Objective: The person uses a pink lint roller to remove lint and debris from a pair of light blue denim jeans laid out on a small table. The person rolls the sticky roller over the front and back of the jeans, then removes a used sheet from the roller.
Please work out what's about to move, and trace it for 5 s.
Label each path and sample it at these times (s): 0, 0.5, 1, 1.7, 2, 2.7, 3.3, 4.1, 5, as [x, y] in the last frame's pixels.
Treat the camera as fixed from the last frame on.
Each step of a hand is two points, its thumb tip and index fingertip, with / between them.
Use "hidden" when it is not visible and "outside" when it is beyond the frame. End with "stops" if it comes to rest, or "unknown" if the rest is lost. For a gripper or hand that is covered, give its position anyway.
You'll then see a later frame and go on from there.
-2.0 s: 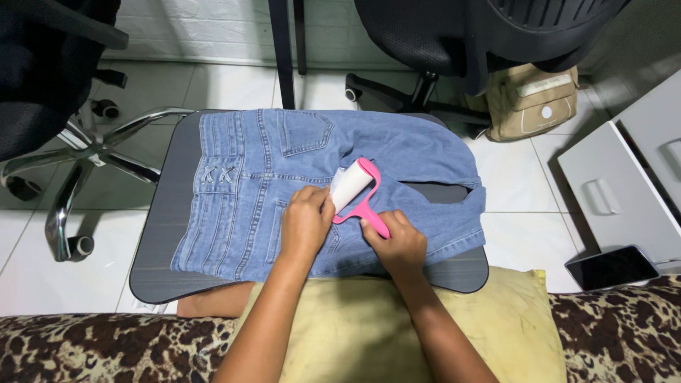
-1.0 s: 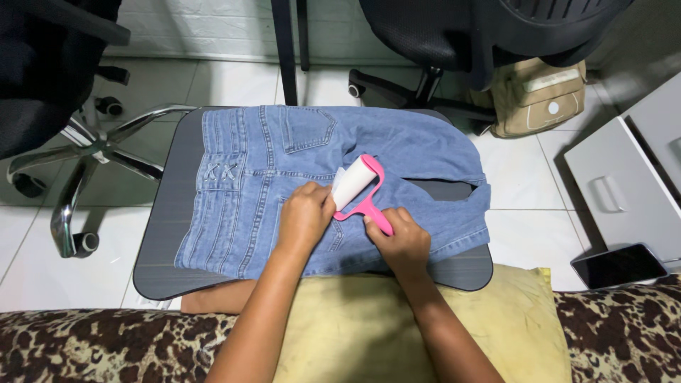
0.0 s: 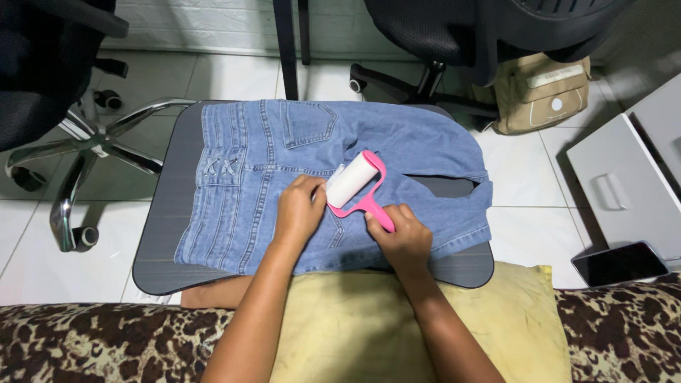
used white lint roller sheet: [334, 178] [329, 180] [324, 187] [331, 183] [324, 182] [316, 208] [310, 182] [337, 177] [185, 151]
left hand: [322, 187]/[323, 182] [321, 191]/[320, 185] [319, 191]/[324, 189] [324, 194]/[324, 189] [316, 191]/[317, 187] [320, 196]/[324, 194] [303, 181]/[312, 179] [329, 186]/[328, 181] [185, 175]/[188, 179]

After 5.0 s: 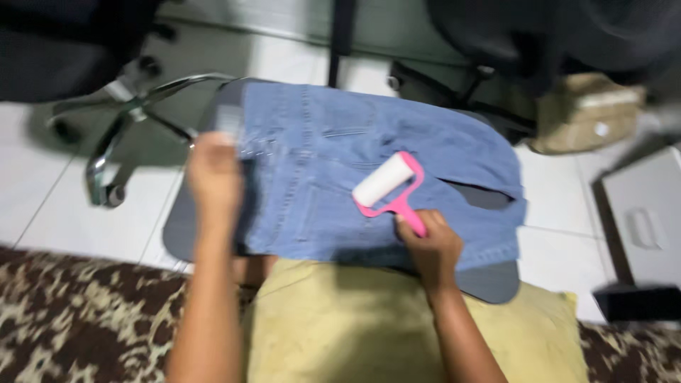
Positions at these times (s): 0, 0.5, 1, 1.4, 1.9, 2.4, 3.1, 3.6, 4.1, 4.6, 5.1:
pink lint roller: [390, 188] [406, 186] [411, 183] [490, 178] [501, 201] [529, 203] [241, 170] [276, 199] [309, 213] [358, 248] [550, 240]
light blue denim jeans: [364, 169] [364, 169] [364, 169] [362, 174] [374, 181] [363, 170] [356, 161] [355, 168] [365, 169] [364, 170] [375, 181]
used white lint roller sheet: [227, 124] [164, 234] hidden hidden hidden hidden hidden hidden hidden hidden hidden
left hand: [224, 148]/[225, 153] [151, 236]/[152, 234] [110, 208]/[108, 198] [230, 199]/[209, 198] [267, 200]/[247, 196] [233, 176]/[210, 172] [206, 174]/[203, 175] [224, 164]/[211, 177] [242, 164]/[221, 168] [234, 163]/[215, 169] [273, 194]/[267, 189]
right hand: [398, 218]/[409, 220] [414, 214]/[426, 214] [419, 214]/[431, 215] [470, 217]/[480, 221] [496, 232]/[504, 232] [507, 241]/[518, 241] [262, 185]/[253, 169] [298, 216]/[290, 200] [334, 233]/[325, 217] [389, 270]/[379, 252] [532, 280]/[536, 261]

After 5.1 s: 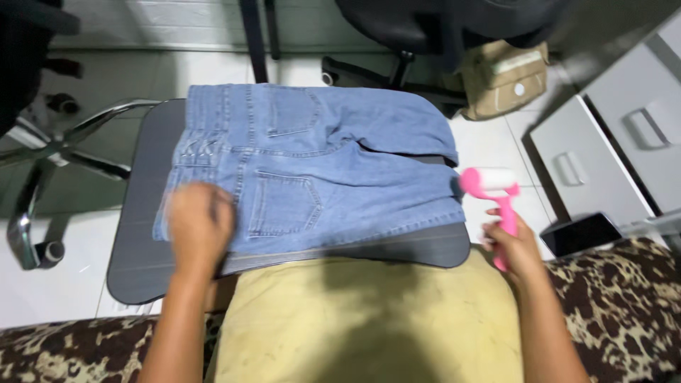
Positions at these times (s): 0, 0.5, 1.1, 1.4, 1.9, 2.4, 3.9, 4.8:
pink lint roller: [493, 189] [474, 189] [439, 186] [449, 159] [428, 169] [244, 144] [332, 232] [215, 151]
left hand: [222, 204]/[215, 200] [285, 257]/[282, 247] [360, 212]/[363, 183] [386, 217]/[376, 171] [255, 168]/[235, 143] [206, 158]/[193, 167] [201, 159]/[188, 165] [195, 193]/[184, 193]
right hand: [485, 229]/[485, 211] [477, 231]/[480, 215] [449, 218]/[456, 206] [466, 187]/[469, 178] [428, 200]/[441, 190] [258, 166]/[252, 146] [355, 258]/[349, 234] [229, 165]/[221, 147]

